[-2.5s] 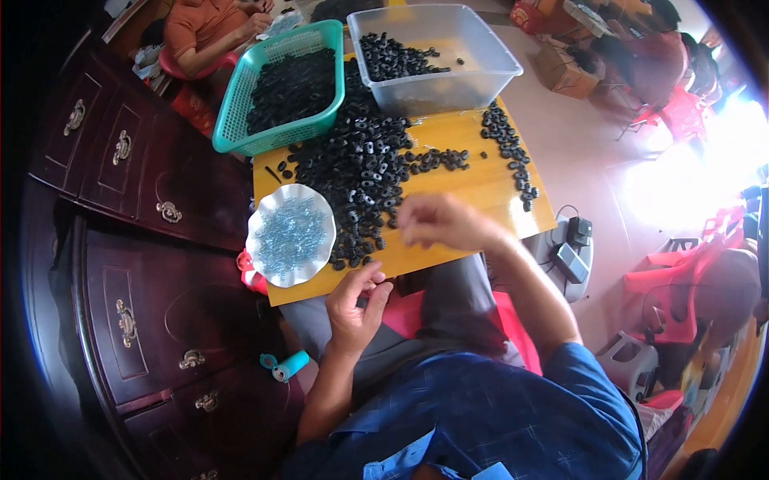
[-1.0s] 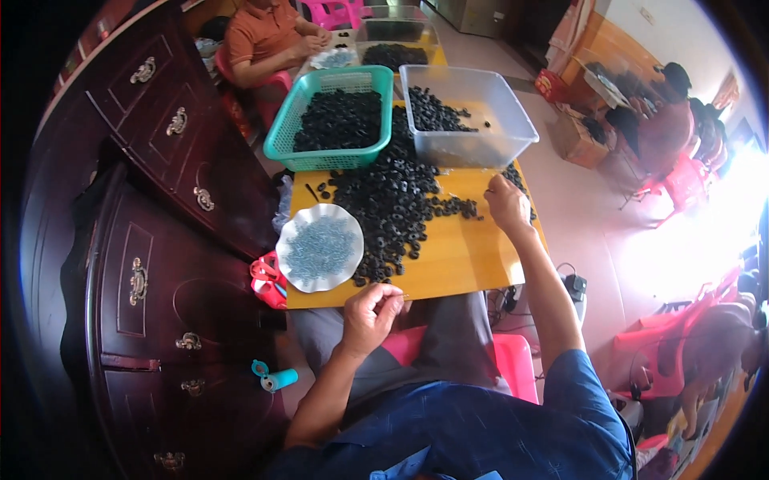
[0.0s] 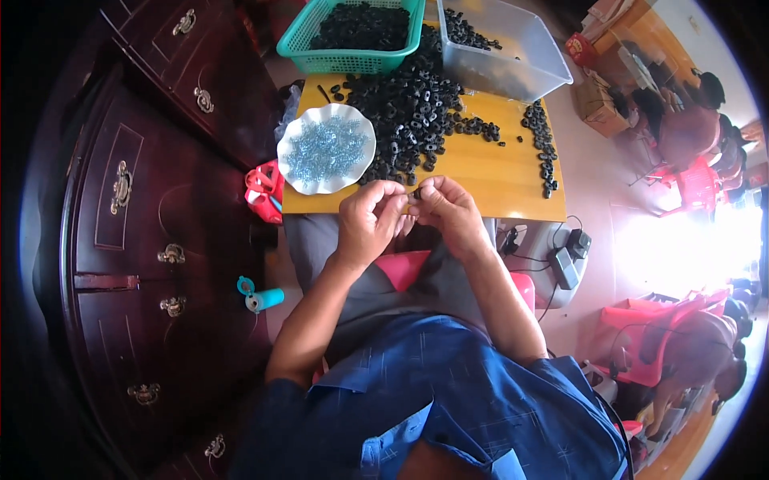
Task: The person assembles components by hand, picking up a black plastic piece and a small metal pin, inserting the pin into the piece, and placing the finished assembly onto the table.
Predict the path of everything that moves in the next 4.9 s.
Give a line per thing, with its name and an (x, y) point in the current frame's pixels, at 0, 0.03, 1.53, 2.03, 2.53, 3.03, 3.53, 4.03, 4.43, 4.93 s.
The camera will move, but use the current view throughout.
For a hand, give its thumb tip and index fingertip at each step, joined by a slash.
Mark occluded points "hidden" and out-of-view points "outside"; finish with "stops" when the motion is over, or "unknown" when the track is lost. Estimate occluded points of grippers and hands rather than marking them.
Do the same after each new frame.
black plastic ring piece: (417, 193) (417, 194) (400, 199) (402, 203) (410, 202) (414, 205) (413, 204) hidden hidden hidden
right hand: (428, 187)/(422, 189) (428, 188)/(422, 190) (523, 135)/(527, 134) (526, 137)/(527, 137) (458, 178)/(454, 177) (427, 196)/(423, 197) (425, 193)/(422, 195) (412, 204)/(419, 207) stops

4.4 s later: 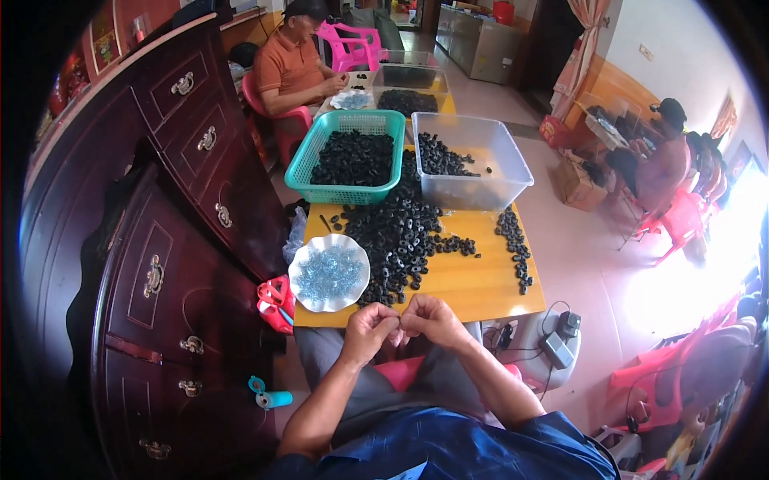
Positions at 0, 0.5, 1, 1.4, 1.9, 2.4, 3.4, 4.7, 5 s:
left hand: (395, 317)/(395, 317) (399, 319)/(399, 320) (399, 318)/(397, 309) (404, 322)/(397, 303) (398, 327)/(398, 308) (407, 328)/(403, 318) (415, 320)/(415, 305) (441, 243)/(444, 234) (460, 251)/(464, 242)
right hand: (404, 316)/(409, 319) (407, 318)/(408, 321) (403, 323)/(402, 326) (405, 316)/(401, 319) (404, 317)/(397, 320) (404, 318)/(395, 329) (413, 309)/(403, 320) (419, 301)/(411, 306) (423, 296)/(415, 300)

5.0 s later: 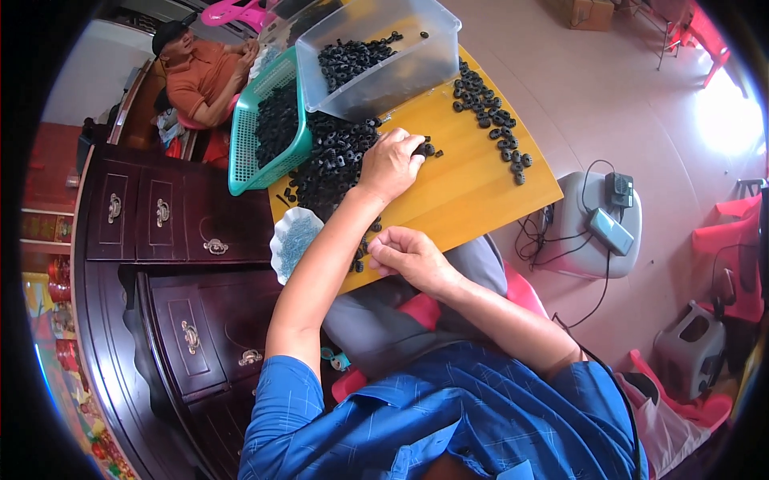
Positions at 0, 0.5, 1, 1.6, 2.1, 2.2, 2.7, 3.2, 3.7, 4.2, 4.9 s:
black plastic ring piece: hidden hidden (410, 209) (401, 221) (391, 219) (393, 214) (374, 231) (374, 233) stops
left hand: (419, 157)/(419, 143) (404, 177)/(405, 168) (412, 164)/(417, 159) (444, 100)/(445, 91) (405, 126)/(405, 127) (387, 153)/(386, 153) (363, 230)/(364, 222) (365, 234)/(367, 231) (372, 238)/(369, 222) (421, 167)/(418, 156) (412, 163)/(406, 160)
right hand: (372, 247)/(371, 252) (403, 209)/(388, 221) (419, 200)/(406, 210) (390, 226)/(389, 224) (386, 222)/(377, 218) (391, 220)/(380, 211) (381, 232)/(378, 225) (381, 231)/(373, 227) (380, 234)/(371, 230) stops

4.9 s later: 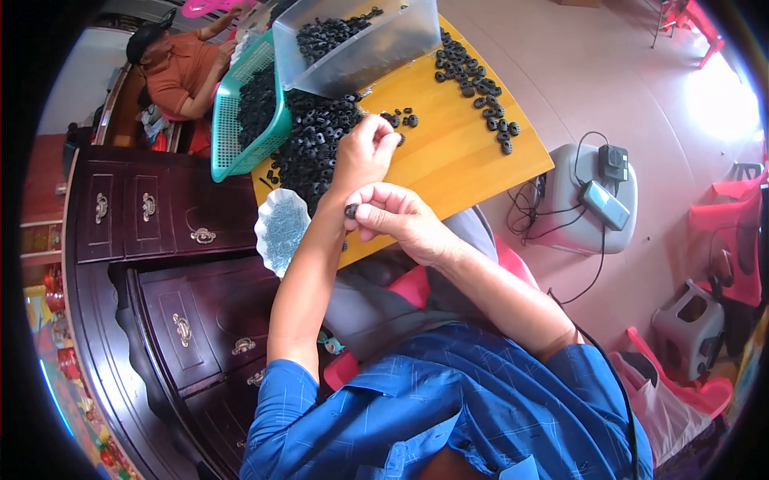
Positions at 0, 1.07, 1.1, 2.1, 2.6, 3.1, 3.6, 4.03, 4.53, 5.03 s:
left hand: (396, 136)/(390, 133) (335, 217)/(336, 211) (337, 217)/(338, 212) (350, 228)/(351, 222) (361, 225)/(351, 196) (363, 220)/(359, 205) (303, 188)/(309, 174) (337, 120)/(337, 92) (420, 66)/(436, 51) (398, 71)/(409, 60)
right hand: (361, 209)/(350, 210) (359, 216)/(352, 211) (359, 216)/(352, 210) (362, 224)/(361, 224) (375, 207)/(368, 210) (377, 204)/(372, 211) (375, 210)/(369, 212) (370, 210)/(364, 215) (367, 214)/(362, 218) (366, 214)/(360, 220)

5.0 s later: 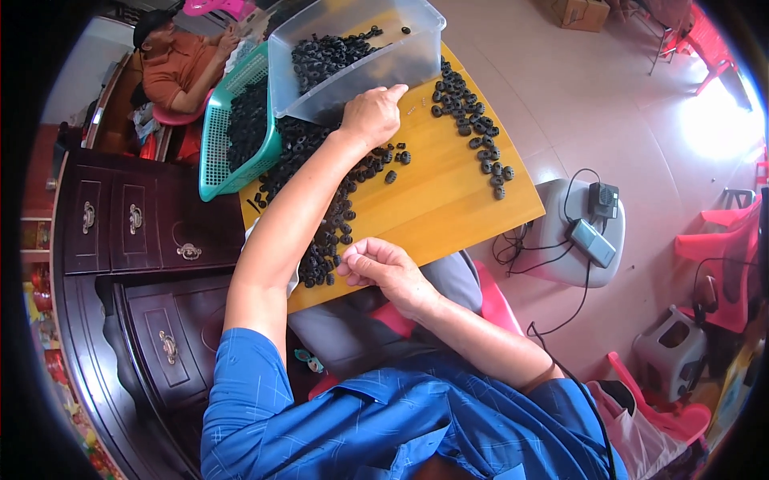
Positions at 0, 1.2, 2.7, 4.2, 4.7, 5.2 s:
black plastic ring piece: hidden hidden hidden (336, 289) (336, 282) (344, 269)
left hand: (390, 101)/(403, 88) (474, 169)/(471, 155) (344, 295)/(342, 292) (322, 294)/(323, 290) (328, 290)/(327, 286) (325, 261)/(322, 248)
right hand: (352, 255)/(347, 260) (337, 323)/(339, 326) (411, 152)/(420, 139) (342, 291)/(338, 281) (345, 281)/(342, 274) (352, 268)/(343, 264)

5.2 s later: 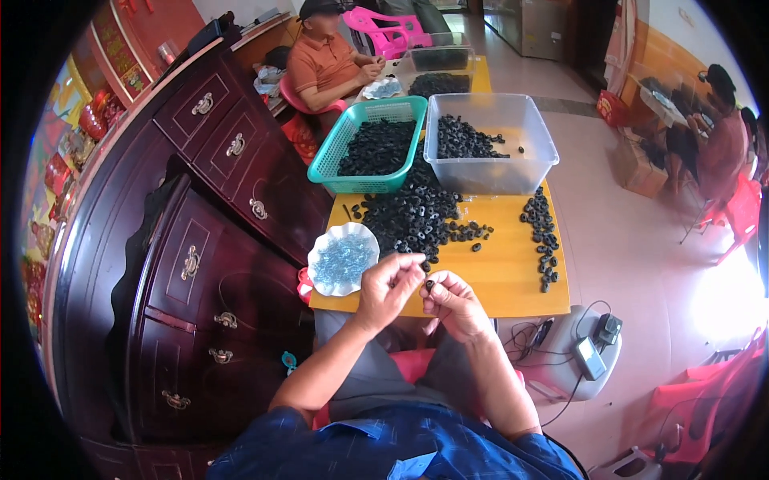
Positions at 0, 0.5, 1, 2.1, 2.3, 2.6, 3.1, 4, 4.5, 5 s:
black plastic ring piece: (429, 286) (425, 287) (429, 285) (418, 289) (414, 290) (413, 292) hidden hidden hidden (427, 280)
left hand: (422, 271)/(424, 261) (484, 222)/(486, 213) (492, 230)/(491, 227) (410, 278)/(406, 274) (408, 282)/(402, 279) (412, 284)/(409, 280) (409, 292)/(404, 290) (404, 294)/(398, 296) (411, 291)/(406, 291) (427, 289)/(431, 266)
right hand: (437, 287)/(430, 282) (433, 288)/(426, 285) (436, 286)/(429, 283) (424, 288)/(421, 284) (420, 290)/(417, 286) (418, 292)/(414, 287) (416, 295)/(413, 290) (409, 303)/(411, 301) (413, 294)/(412, 295) (439, 280)/(433, 281)

